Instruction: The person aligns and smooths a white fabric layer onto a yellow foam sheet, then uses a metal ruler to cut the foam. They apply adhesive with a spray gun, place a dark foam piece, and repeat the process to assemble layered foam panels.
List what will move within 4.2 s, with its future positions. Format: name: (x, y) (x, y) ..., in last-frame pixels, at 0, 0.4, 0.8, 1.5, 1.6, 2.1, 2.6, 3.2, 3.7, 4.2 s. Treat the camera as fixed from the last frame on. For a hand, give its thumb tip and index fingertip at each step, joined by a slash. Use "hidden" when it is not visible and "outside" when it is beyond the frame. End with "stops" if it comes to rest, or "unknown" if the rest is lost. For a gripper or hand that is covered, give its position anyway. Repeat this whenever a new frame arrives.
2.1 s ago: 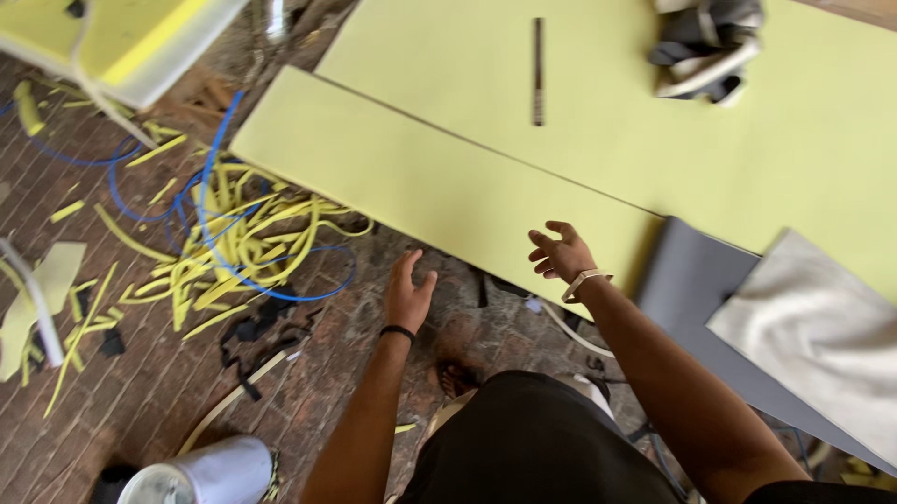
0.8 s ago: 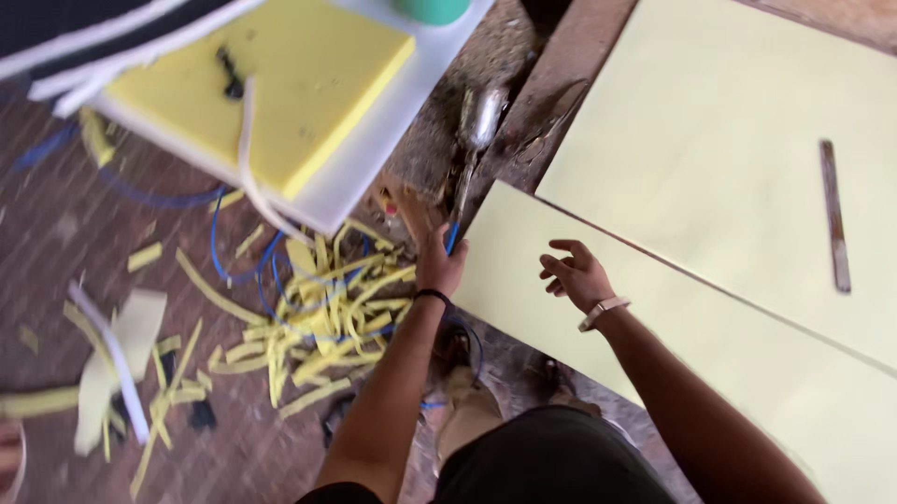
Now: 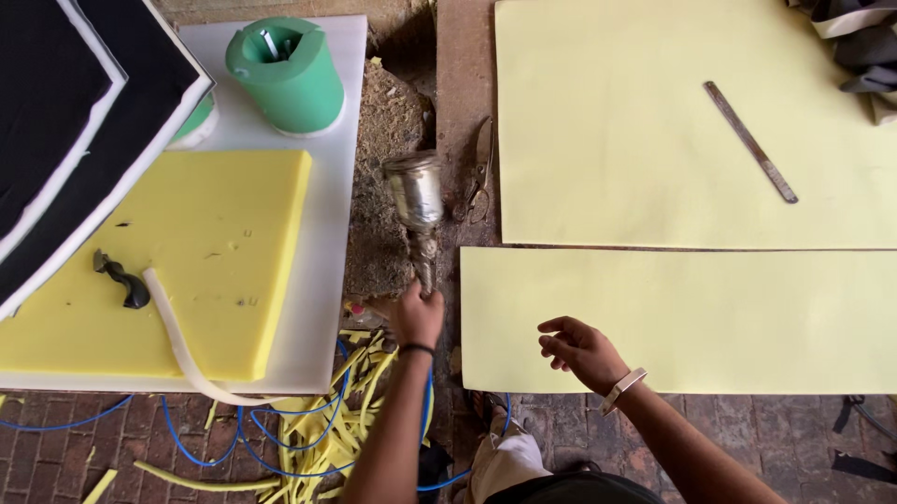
metal spray gun: (418, 214) (607, 205) (831, 143) outside outside outside outside outside (845, 242) (859, 351)
blue air hose: (428, 406) (546, 448) (703, 409) outside outside outside outside outside outside outside
left hand: (432, 292)/(429, 293) (552, 322)/(544, 315) (619, 412)/(597, 410) outside outside outside outside outside outside outside
right hand: (545, 338)/(543, 329) (525, 281)/(560, 244) (719, 205)/(731, 177) outside outside outside outside outside/(892, 283) (729, 285)/(722, 281) (744, 361)/(704, 329)

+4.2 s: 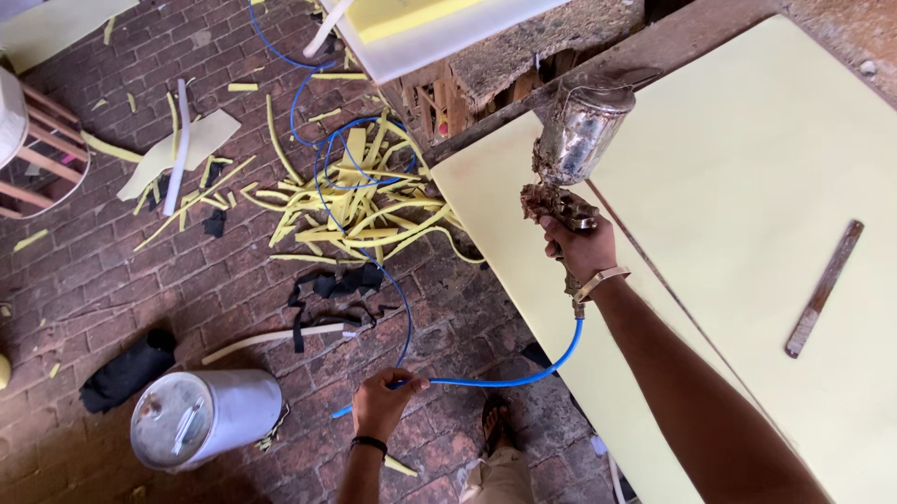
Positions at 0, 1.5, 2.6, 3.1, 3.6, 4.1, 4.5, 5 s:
metal spray gun: (569, 160) (802, 376) outside (767, 424) (570, 186) (521, 76) (504, 74) (494, 49)
blue air hose: (432, 381) outside (599, 469) (535, 473) (330, 245) (284, 94) (290, 53) (283, 92)
left hand: (426, 385)/(411, 382) (526, 477)/(506, 453) (564, 471)/(559, 434) (497, 429)/(491, 395) (366, 279)/(359, 265) (309, 170)/(302, 172) (311, 145)/(306, 150) (333, 175)/(328, 180)
right hand: (545, 220)/(553, 201) (715, 405)/(718, 372) outside (686, 455)/(684, 441) (548, 243)/(547, 239) (514, 125)/(513, 136) (494, 117)/(516, 131) (461, 156)/(478, 150)

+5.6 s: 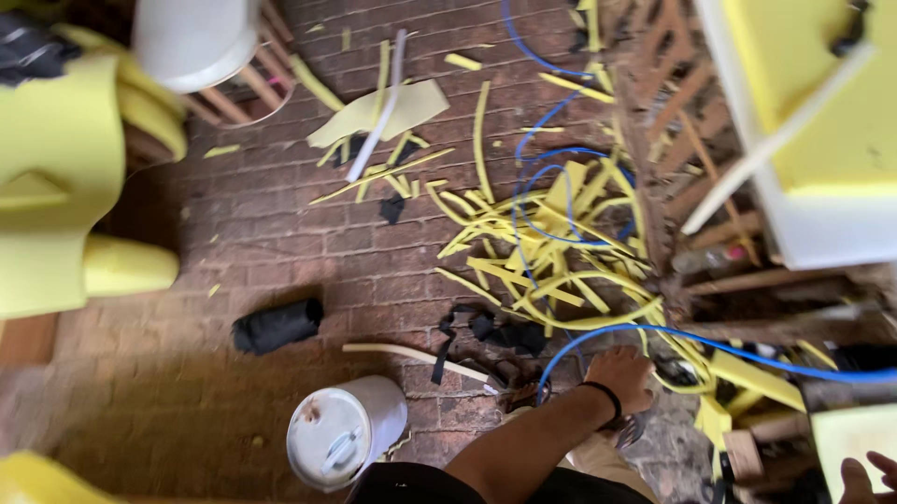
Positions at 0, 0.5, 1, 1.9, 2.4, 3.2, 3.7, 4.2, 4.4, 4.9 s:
left hand: (644, 396)/(644, 372) outside outside outside outside outside outside outside outside outside
right hand: (841, 448)/(872, 450) outside outside outside outside outside outside outside outside outside

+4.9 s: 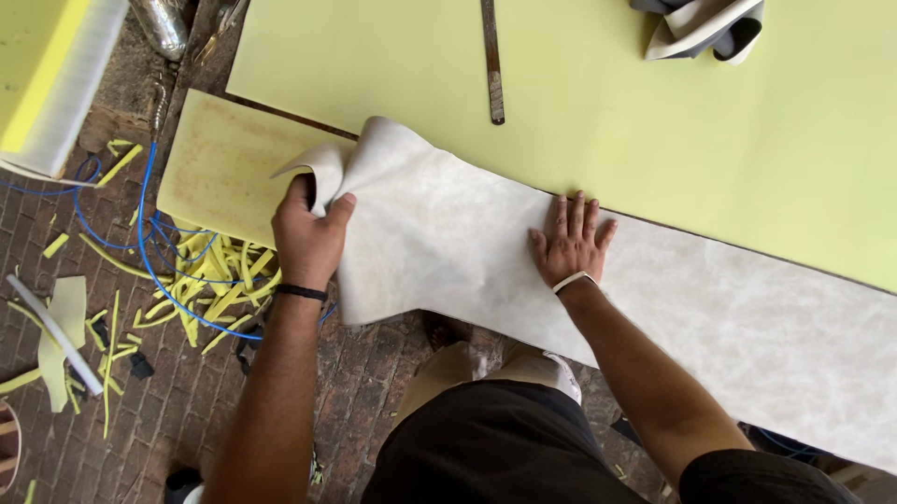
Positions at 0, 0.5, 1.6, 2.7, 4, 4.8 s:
white fabric with grey backing: (617, 287) (496, 266) (66, 148) (125, 161) (220, 203) (598, 321)
left hand: (348, 198)/(330, 178) (391, 178)/(381, 148) (127, 87)/(119, 64) (137, 138)/(143, 137) (203, 219)/(199, 210) (184, 195)/(173, 172)
right hand: (534, 233)/(565, 197) (484, 249)/(524, 213) (426, 212)/(452, 179) (312, 194)/(337, 157) (196, 203)/(222, 162) (184, 162)/(209, 129)

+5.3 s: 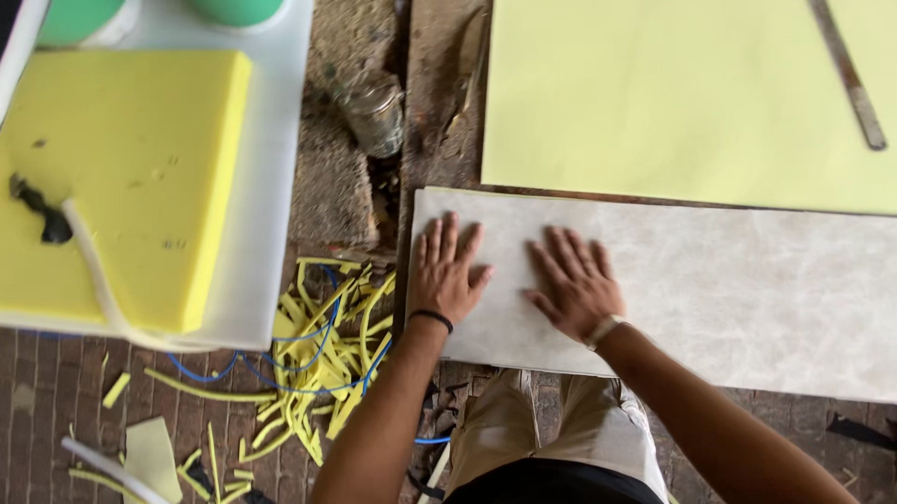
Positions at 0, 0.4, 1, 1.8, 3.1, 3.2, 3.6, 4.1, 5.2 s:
left hand: (491, 266)/(474, 220) (492, 243)/(471, 198) (793, 305)/(814, 247) outside outside outside (839, 330)/(794, 303) (632, 303)/(581, 281) (510, 269)/(464, 252)
right hand: (528, 284)/(540, 232) (618, 256)/(655, 212) (889, 298)/outside outside outside outside outside (675, 326)/(654, 272) (534, 241)/(535, 192)

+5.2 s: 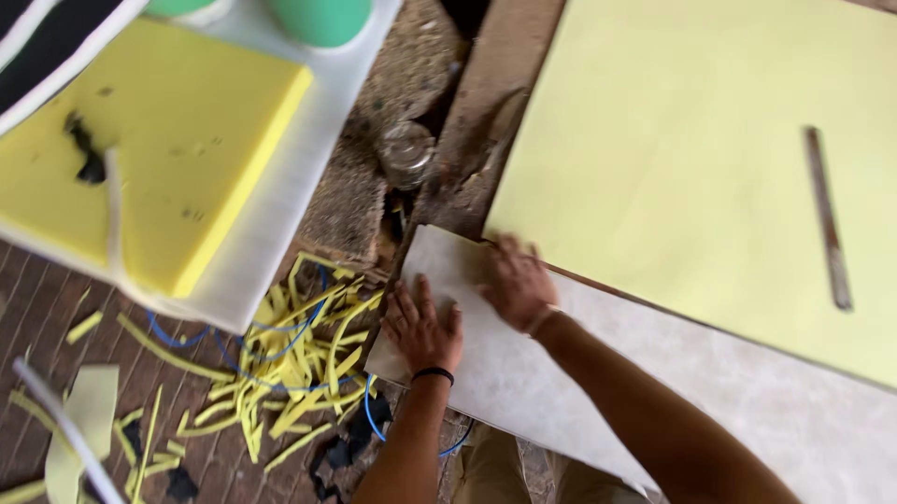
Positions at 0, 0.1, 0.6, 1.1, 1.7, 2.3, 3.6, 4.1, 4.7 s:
flat metal ruler blade: (827, 217) (827, 217) (826, 202) (566, 273) (523, 251) (636, 281) (818, 223) outside outside
thin yellow foam offcut: hidden hidden hidden hidden hidden (491, 239) (545, 250) (656, 265) outside
left hand: (457, 304)/(420, 275) (456, 304)/(419, 276) (489, 271)/(453, 232) (473, 256)/(435, 231) (475, 254)/(435, 229) (474, 251)/(434, 226) (573, 267)/(571, 273) (639, 251)/(637, 254) (621, 405)/(607, 420)
right hand: (487, 285)/(500, 241) (577, 271)/(610, 236) (794, 280)/(826, 269) (599, 292)/(597, 286) (570, 266)/(557, 261) (684, 298)/(656, 289) (745, 307)/(761, 273) (710, 335)/(737, 295) outside

